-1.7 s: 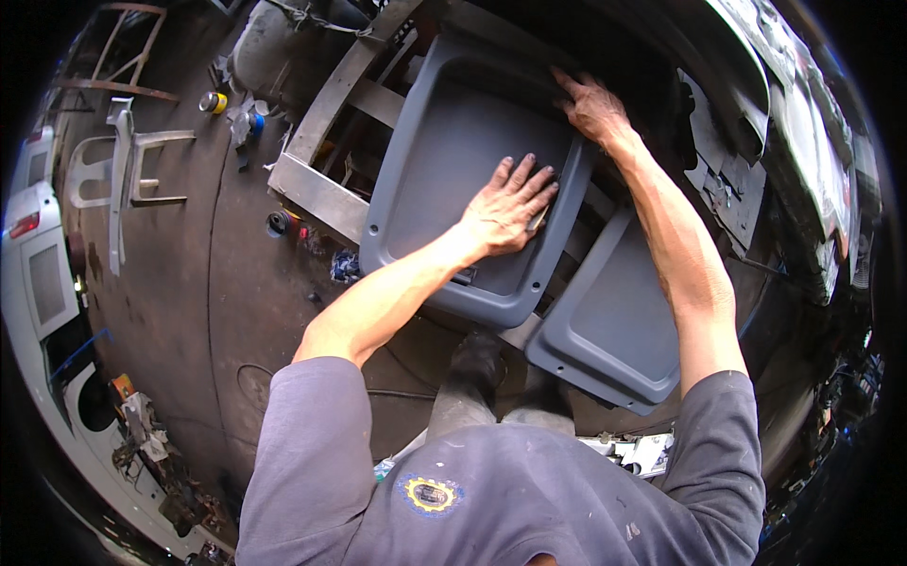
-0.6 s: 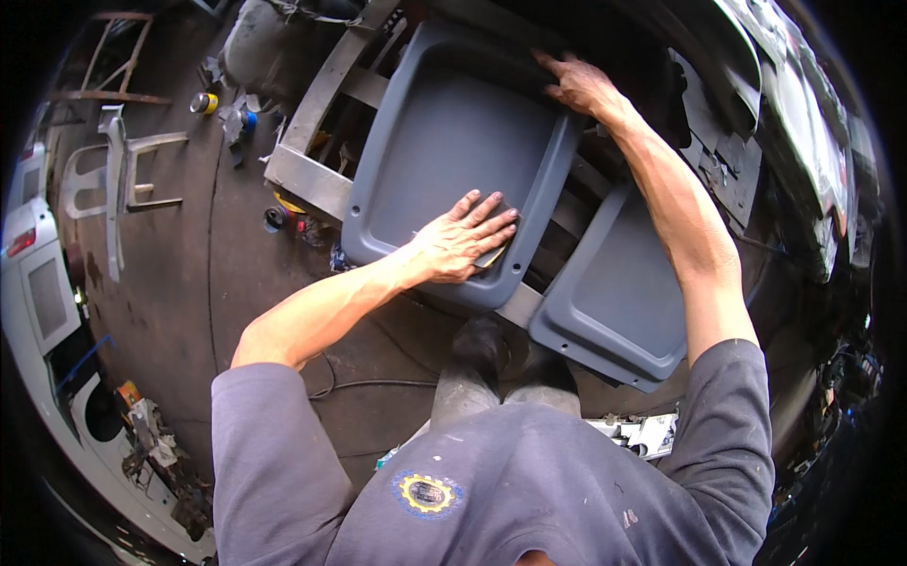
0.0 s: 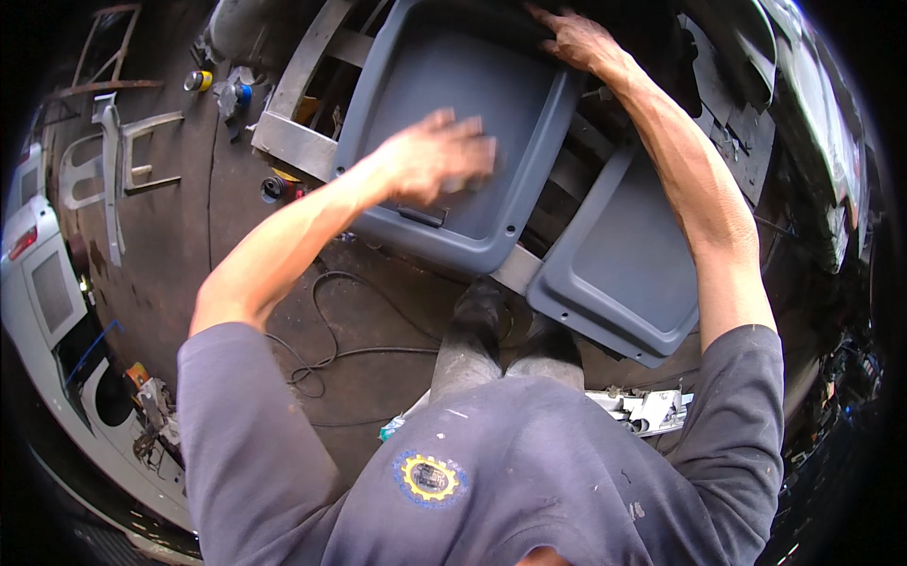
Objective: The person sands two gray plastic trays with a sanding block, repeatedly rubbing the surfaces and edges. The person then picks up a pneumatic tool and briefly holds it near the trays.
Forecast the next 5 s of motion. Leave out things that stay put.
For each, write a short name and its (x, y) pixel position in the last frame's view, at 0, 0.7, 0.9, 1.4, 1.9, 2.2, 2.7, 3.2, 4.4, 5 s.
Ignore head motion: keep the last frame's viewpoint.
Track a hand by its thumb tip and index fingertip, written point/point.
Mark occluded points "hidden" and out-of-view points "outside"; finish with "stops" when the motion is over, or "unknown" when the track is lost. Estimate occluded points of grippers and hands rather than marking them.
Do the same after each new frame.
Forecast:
gray sanding block: (465, 173) (475, 123) (512, 164) (544, 109) (534, 213) (566, 123) (578, 138) (315, 224) (387, 202) (404, 100)
left hand: (433, 179)/(485, 162) (467, 132)/(484, 94) (504, 171)/(526, 132) (546, 132)/(542, 97) (532, 220)/(535, 177) (564, 141)/(562, 99) (566, 146)/(579, 108) (352, 215)/(313, 200) (415, 202)/(370, 190) (428, 119)/(398, 82)
right hand: (549, 45)/(536, 4) (549, 46)/(534, 4) (547, 44)/(534, 4) (542, 44)/(526, 7) (541, 47)/(527, 10) (537, 42)/(519, 3) (542, 39)/(528, 4) (535, 37)/outside (437, 128)/(420, 93) (446, 136)/(430, 98)

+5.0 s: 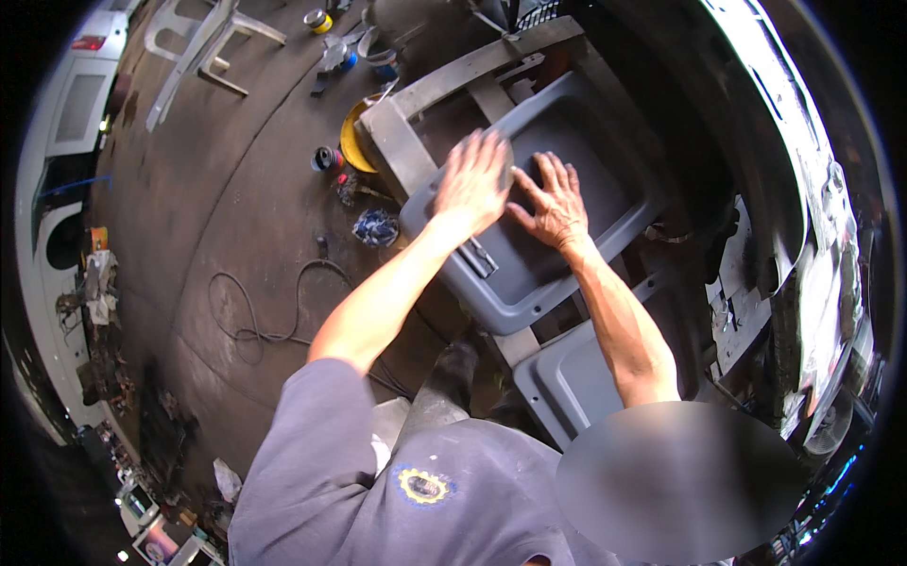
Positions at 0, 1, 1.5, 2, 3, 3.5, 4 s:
gray sanding block: (496, 158) (474, 177) (608, 140) hidden hidden (543, 138) (635, 229)
left hand: (505, 185)/(500, 142) (470, 200)/(475, 151) (612, 146)/(613, 120) (582, 119)/(577, 96) (643, 209)/(641, 176) (551, 145)/(562, 114) (569, 191)/(557, 162)
right hand: (511, 206)/(516, 170) (504, 213)/(511, 174) (504, 212)/(509, 169) (488, 211)/(496, 170) (495, 211)/(498, 173) (493, 201)/(502, 168) (623, 228)/(627, 215)

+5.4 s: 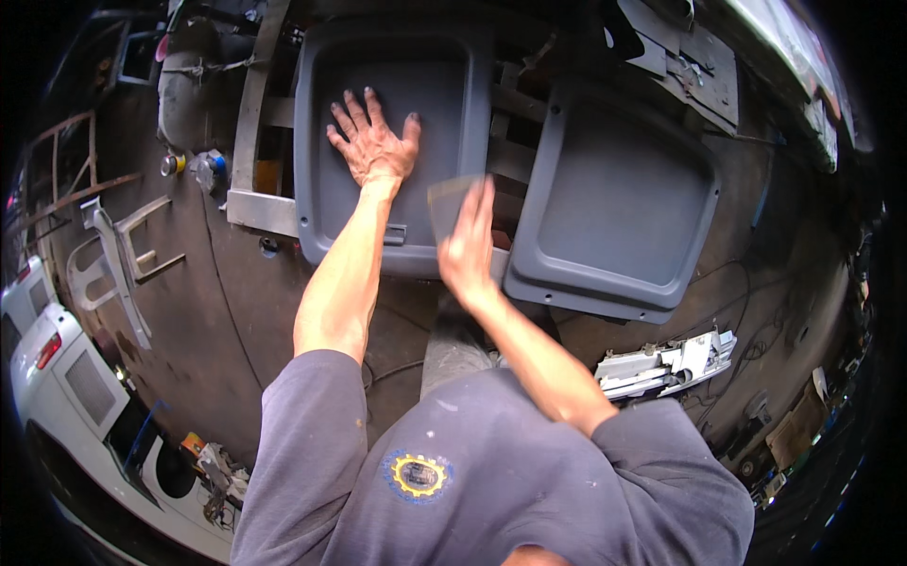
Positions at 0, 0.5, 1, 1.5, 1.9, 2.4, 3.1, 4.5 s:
gray sanding block: (456, 207) (437, 264) (456, 260) (445, 272) (438, 262) (465, 200) (392, 93) (341, 90)
left hand: (412, 117)/(366, 88) (420, 106)/(374, 77) (422, 104)/(377, 74) unknown
right hand: (460, 230)/(479, 181) (466, 275)/(452, 239) (477, 268)/(464, 242) (464, 272)/(442, 253) (456, 266)/(429, 244) (492, 202)/(452, 194) (396, 109)/(391, 77) (357, 97)/(337, 76)

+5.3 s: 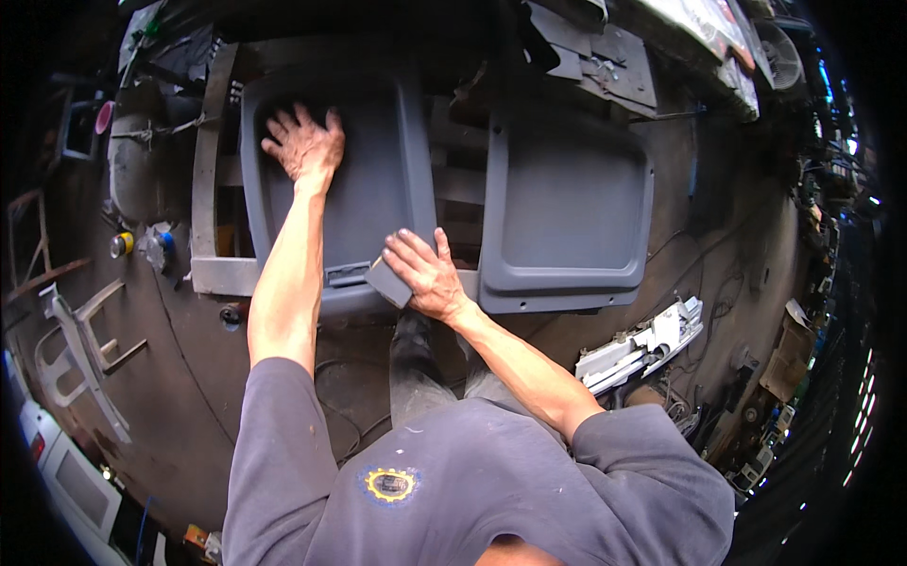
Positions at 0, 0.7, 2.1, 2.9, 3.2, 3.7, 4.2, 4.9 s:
gray plastic tray with latch: (337, 184) (354, 187) (396, 113) (339, 193) (339, 193) (377, 172) (255, 373) (206, 299)
gray sanding block: (393, 279) (471, 148) (605, 155) (413, 288) (353, 355) (298, 383) (272, 336) (239, 257)
left hand: (338, 120)/(301, 104) (278, 207)/(258, 216) (273, 147)/(278, 133) (404, 362)/(381, 305) (368, 365)/(369, 345) (308, 386)/(302, 375) (292, 225)/(295, 203) (239, 257)/(246, 246)
right hand: (406, 281)/(385, 250) (443, 166)/(447, 175) (495, 197)/(502, 155) (417, 282)/(409, 292) (418, 232)/(442, 195) (431, 126)/(453, 82) (375, 442)/(358, 433) (416, 373)/(416, 385)

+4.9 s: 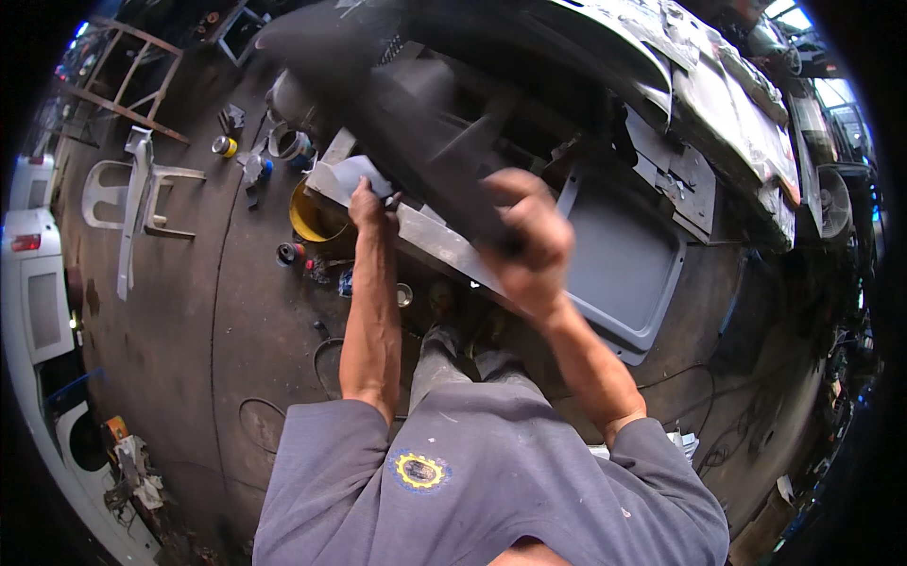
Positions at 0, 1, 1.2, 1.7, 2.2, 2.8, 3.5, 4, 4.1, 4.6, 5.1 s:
gray plastic tray with latch: (404, 127) (455, 188) stops
gray sanding block: (361, 177) (321, 250) (386, 252) (346, 240) (395, 157) (451, 290) (456, 292) (616, 173) hidden hidden hidden
left hand: (362, 175)/(370, 174) (332, 263)/(309, 248) (415, 265)/(389, 242) (369, 229)/(343, 226) (432, 153)/(406, 140) (459, 289)/(434, 283) (445, 292)/(447, 289) (416, 363)/(412, 356) (389, 395)/(385, 392) (387, 413)/(390, 425) (373, 477)/(380, 485)
right hand: (490, 239)/(497, 224) (518, 186)/(526, 180) (501, 183)/(518, 156) (479, 201)/(489, 168) (487, 212)/(498, 166) (495, 208)/(504, 166) (467, 272)/(467, 254) (624, 194)/(622, 190) (614, 193)/(613, 192) (571, 266)/(566, 284) (612, 175)/(639, 172)

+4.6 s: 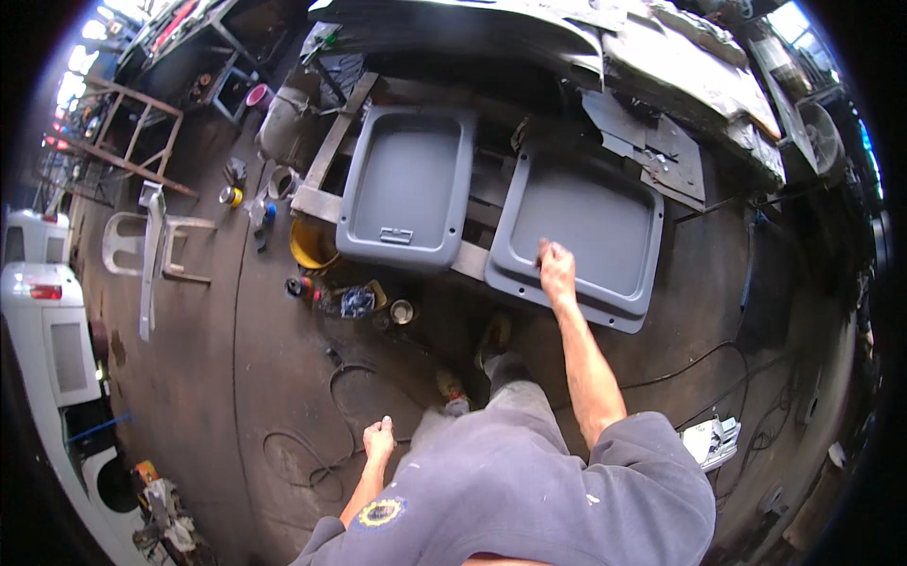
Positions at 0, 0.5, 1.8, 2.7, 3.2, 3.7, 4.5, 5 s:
pneumatic spray gun with metal cup: hidden hidden (385, 334) (385, 334) (424, 304) (406, 399) (573, 388) (599, 375)
left hand: (388, 418)/(393, 431) (381, 488)/(388, 496) (449, 484)/(449, 488) (419, 494)/(423, 498) (376, 471)/(351, 469) (406, 460)/(401, 438) (515, 457)/(526, 437) (553, 365)/(552, 338)
right hand: (540, 241)/(541, 261) (574, 154)/(602, 145) (552, 134)/(548, 137) (414, 356)/(417, 340) (422, 329)/(430, 324) (403, 429)/(403, 411) (541, 422)/(567, 403) (565, 404)/(591, 385)

